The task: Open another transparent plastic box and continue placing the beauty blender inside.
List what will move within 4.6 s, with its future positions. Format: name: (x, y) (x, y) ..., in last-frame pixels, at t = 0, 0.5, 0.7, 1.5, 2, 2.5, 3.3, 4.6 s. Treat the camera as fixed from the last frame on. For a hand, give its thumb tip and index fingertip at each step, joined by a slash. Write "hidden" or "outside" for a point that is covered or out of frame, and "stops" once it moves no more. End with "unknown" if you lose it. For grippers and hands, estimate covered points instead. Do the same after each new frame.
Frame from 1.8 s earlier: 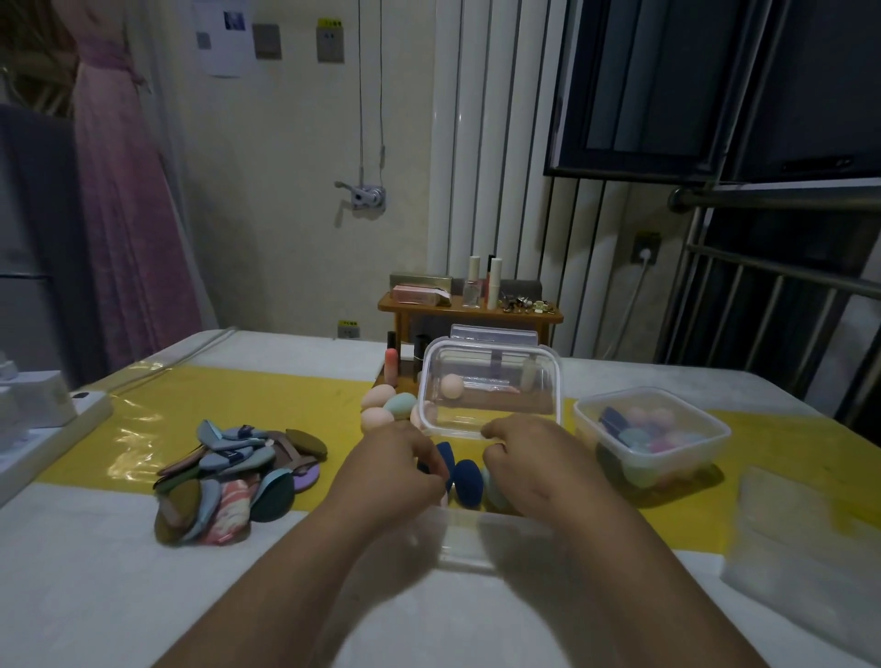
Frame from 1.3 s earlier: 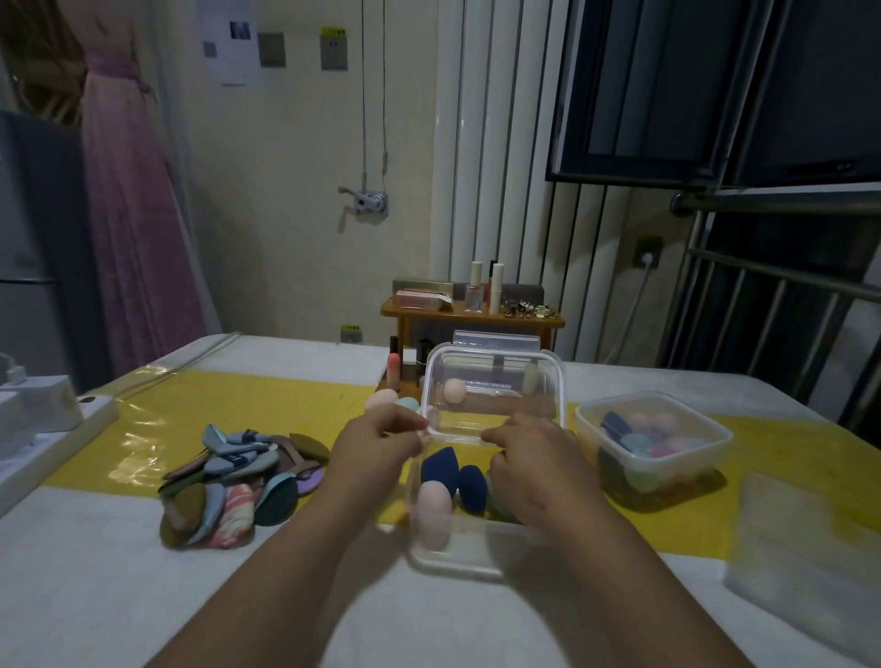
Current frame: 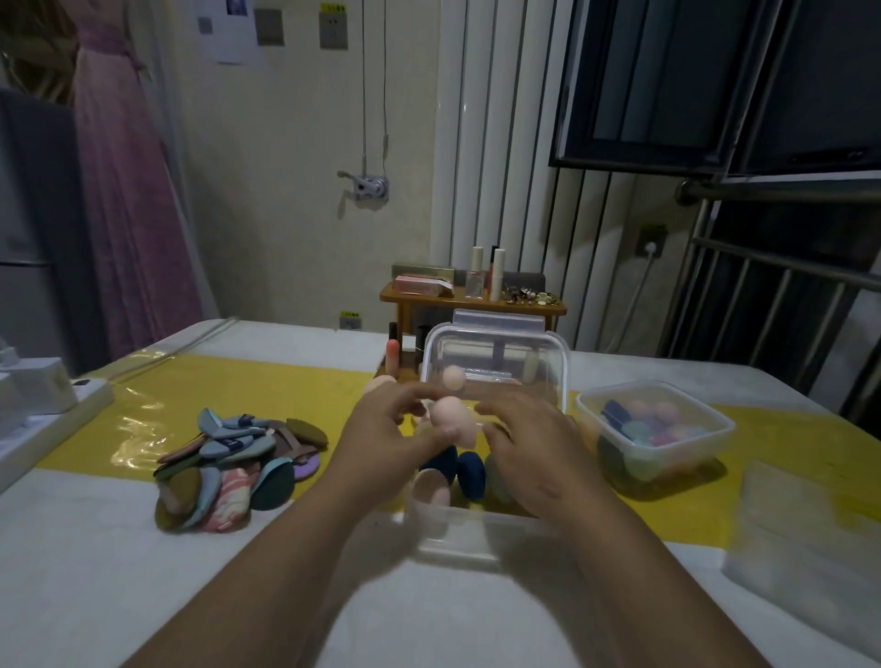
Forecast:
clear plastic box with hinged lid: (489, 493) (489, 494) (489, 496) (488, 494) (489, 496) (504, 491) (508, 491) (513, 496)
pink makeup sponge: (453, 420) (477, 449) (472, 482) (484, 497) stops
pink makeup sponge: (426, 404) (426, 404) (426, 404) (426, 404) (426, 404) (428, 401) (460, 410) (526, 494)
left hand: (457, 427)/(456, 395) (415, 434)/(439, 408) (416, 430)/(437, 409) (417, 429)/(437, 410) (388, 429)/(398, 409) (435, 425)/(440, 409) (441, 399)/(445, 397) (445, 422)/(454, 409)
right hand: (487, 413)/(466, 389) (470, 448)/(482, 435) (473, 475)/(481, 465) (497, 445)/(472, 445) (516, 440)/(491, 418) (549, 469)/(521, 421) (535, 441)/(503, 408) (526, 484)/(527, 471)

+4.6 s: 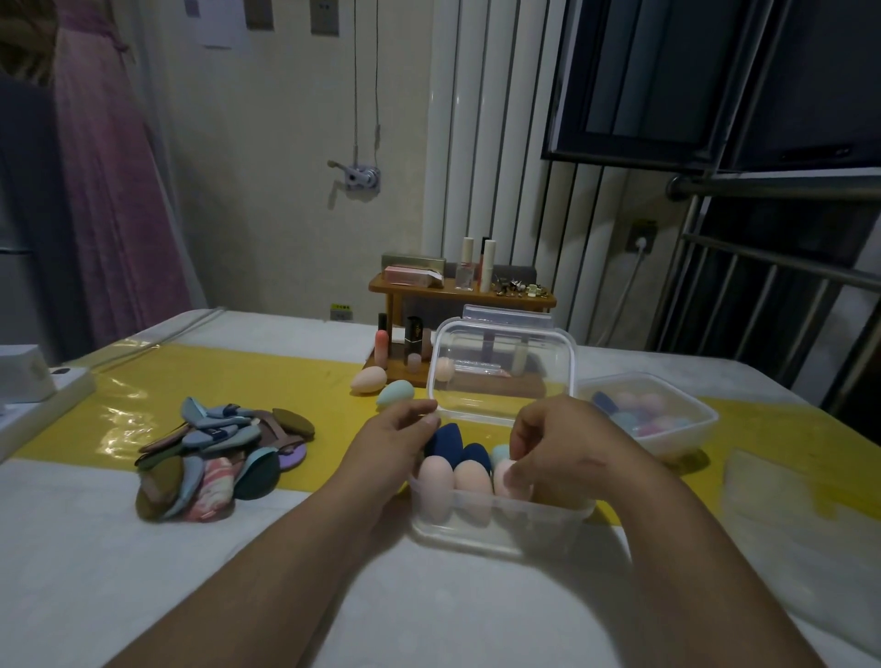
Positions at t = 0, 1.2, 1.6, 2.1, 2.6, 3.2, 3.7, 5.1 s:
mint green makeup sponge: (395, 395) (395, 395) (395, 395) (395, 395) (399, 391) (421, 376) (473, 406) (545, 483)
left hand: (432, 412)/(442, 399) (436, 416)/(443, 401) (437, 415)/(444, 401) (421, 396)/(426, 396) (405, 415)/(410, 402) (392, 394)/(418, 393) (439, 421)/(444, 410) (430, 438)/(448, 395)
right hand: (512, 473)/(513, 460) (505, 469)/(502, 464) (509, 442)/(501, 448) (505, 424)/(477, 411) (510, 434)/(479, 400) (510, 436)/(481, 398) (468, 407)/(467, 386) (544, 479)/(541, 461)

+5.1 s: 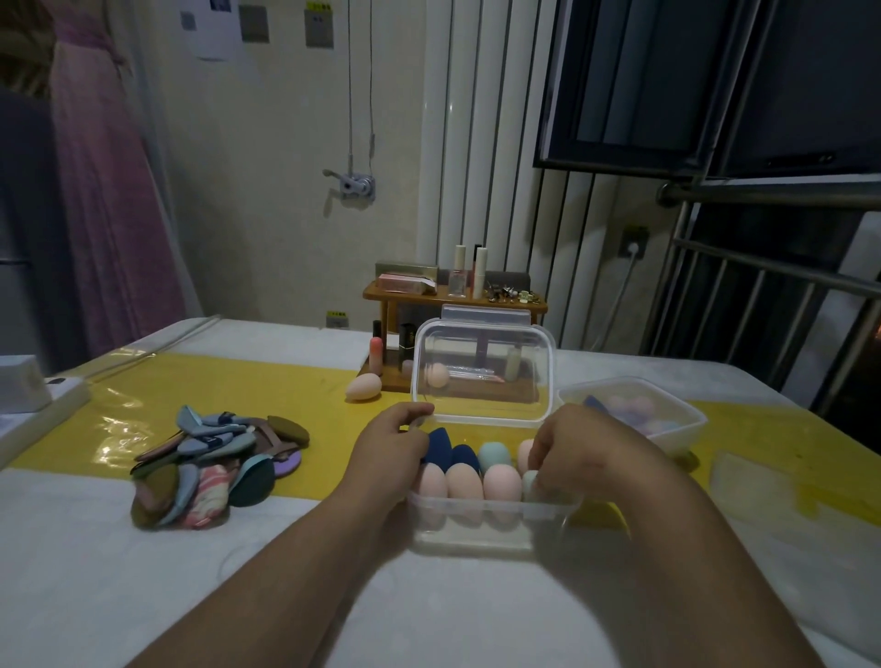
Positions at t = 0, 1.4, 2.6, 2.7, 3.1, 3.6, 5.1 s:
peach makeup sponge: (362, 387) (362, 387) (378, 381) (387, 374) (457, 409) (463, 444) (430, 502)
left hand: (423, 443)/(441, 401) (427, 431)/(430, 397) (371, 389)/(383, 378) (366, 380)/(381, 380) (441, 407)/(429, 409) (416, 474)/(426, 486) (428, 474)/(430, 481)
right hand: (534, 483)/(532, 465) (489, 425)/(466, 405) (496, 435)/(470, 402) (496, 435)/(470, 402) (475, 417)/(456, 384) (460, 442)/(462, 419) (444, 476)/(426, 477)

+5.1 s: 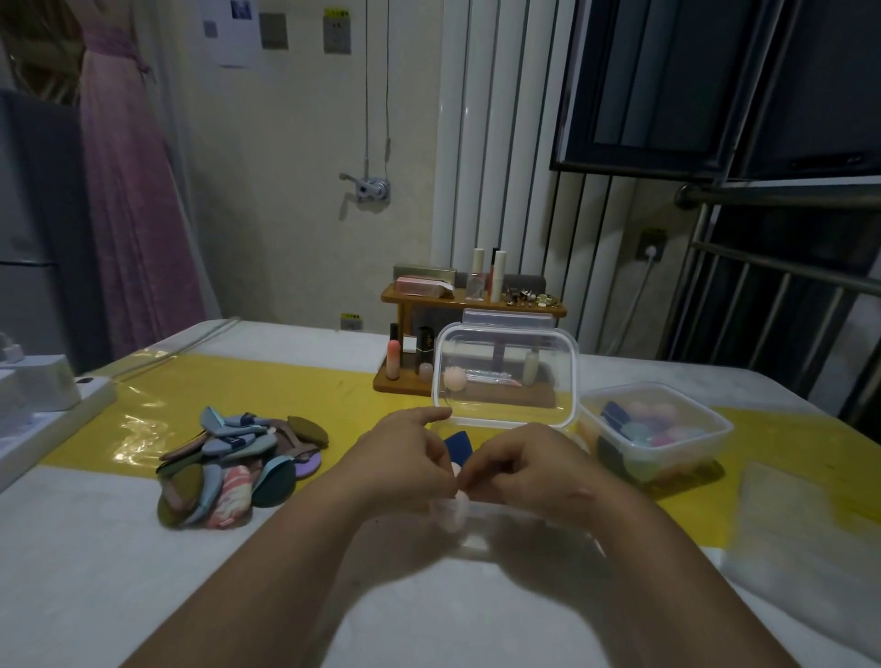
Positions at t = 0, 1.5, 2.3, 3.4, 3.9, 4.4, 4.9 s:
clear plastic box with hinged lid: (509, 493) (509, 493) (522, 480) (525, 479) (516, 496) stops
peach makeup sponge: (453, 507) (477, 502) stops
pale pink makeup sponge: (454, 377) (454, 377) (454, 377) (444, 392) (453, 398) (487, 430) (519, 435)
left hand: (449, 478)/(452, 486) (453, 480)/(458, 431) (420, 423)/(430, 385) (444, 396)/(452, 383) (450, 405)/(462, 377) (489, 442)/(466, 409) (490, 484)/(501, 491)
right hand: (466, 481)/(448, 481) (508, 468)/(485, 483) (529, 461)/(506, 451) (534, 451)/(515, 405) (519, 462)/(486, 415) (488, 424)/(491, 389) (522, 434)/(519, 413)

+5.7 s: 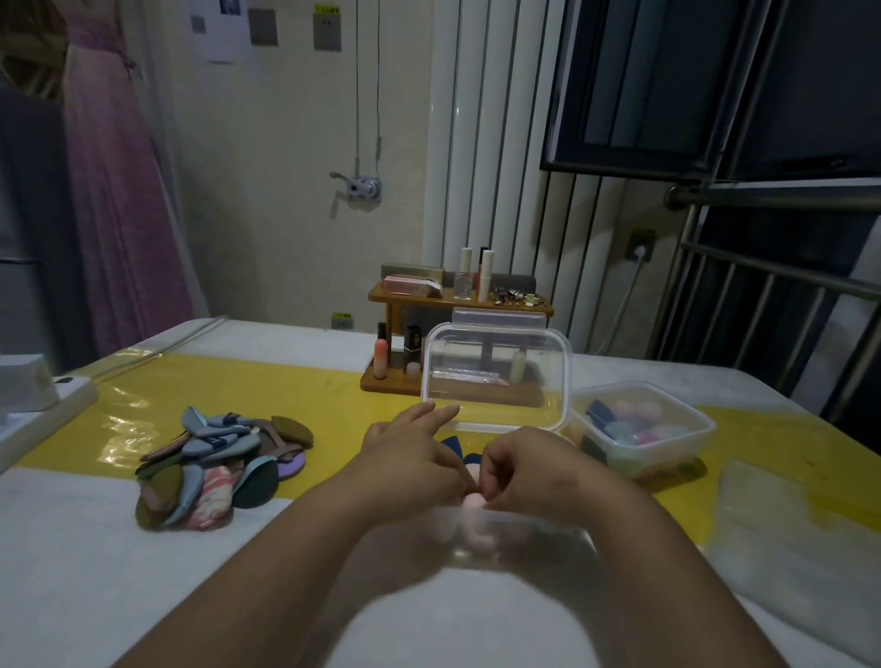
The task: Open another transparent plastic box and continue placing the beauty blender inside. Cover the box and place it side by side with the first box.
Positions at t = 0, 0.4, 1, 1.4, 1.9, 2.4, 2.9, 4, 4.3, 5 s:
clear plastic box with hinged lid: (501, 497) (501, 497) (480, 483) (466, 474) (444, 469) (442, 463) (443, 449) (446, 443) (415, 422) (389, 408)
pale pink makeup sponge: (475, 514) (481, 516) (386, 430) stops
left hand: (470, 473)/(487, 479) (461, 470)/(485, 473) (414, 432)/(429, 393) (401, 433)/(393, 366) (346, 352)/(384, 373) (374, 404)/(377, 400) (387, 405)/(405, 402) (403, 421)/(379, 402) (361, 398)/(349, 380) (391, 384)/(393, 358)
right hand: (479, 508)/(489, 497) (490, 485)/(483, 492) (489, 451)/(471, 457) (503, 399)/(531, 353) (568, 335)/(517, 348) (501, 421)/(485, 400) (488, 412)/(484, 411) (493, 443)/(497, 408) (464, 431)/(460, 419) (518, 405)/(514, 373)

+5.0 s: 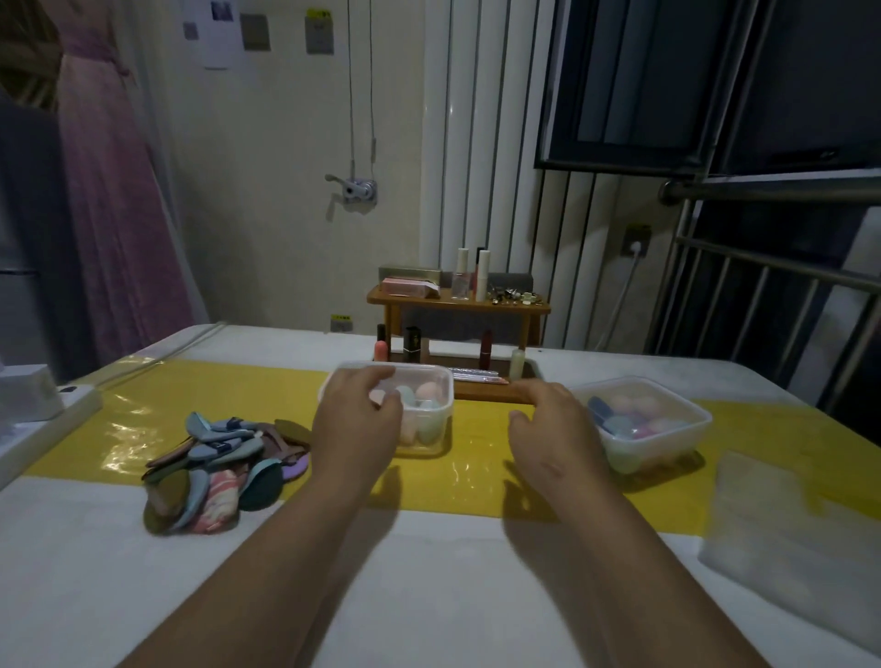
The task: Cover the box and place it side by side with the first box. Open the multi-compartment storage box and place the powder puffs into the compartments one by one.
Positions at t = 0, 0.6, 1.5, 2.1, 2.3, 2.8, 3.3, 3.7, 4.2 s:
closed clear box of colorful sponges: (637, 424) (639, 419) (566, 418) (524, 412) stops
translucent compartment box with yellow handle: (800, 544) (800, 544) (800, 544) (800, 544) (800, 544) (800, 544) (800, 544) outside (757, 547)
left hand: (391, 385)/(393, 360) (551, 449)/(585, 393) (543, 430)/(541, 396) (490, 427)/(484, 374) (479, 432)/(474, 376) (503, 420)/(512, 369) (626, 430)/(634, 395) (785, 568)/(818, 490) (668, 544)/(665, 474)
right hand: (516, 403)/(512, 372) (622, 395)/(609, 414) (619, 409)/(620, 397) (572, 402)/(568, 388) (568, 405)/(565, 390) (580, 400)/(575, 374) (749, 446)/(738, 412) outside (759, 496)/(722, 515)

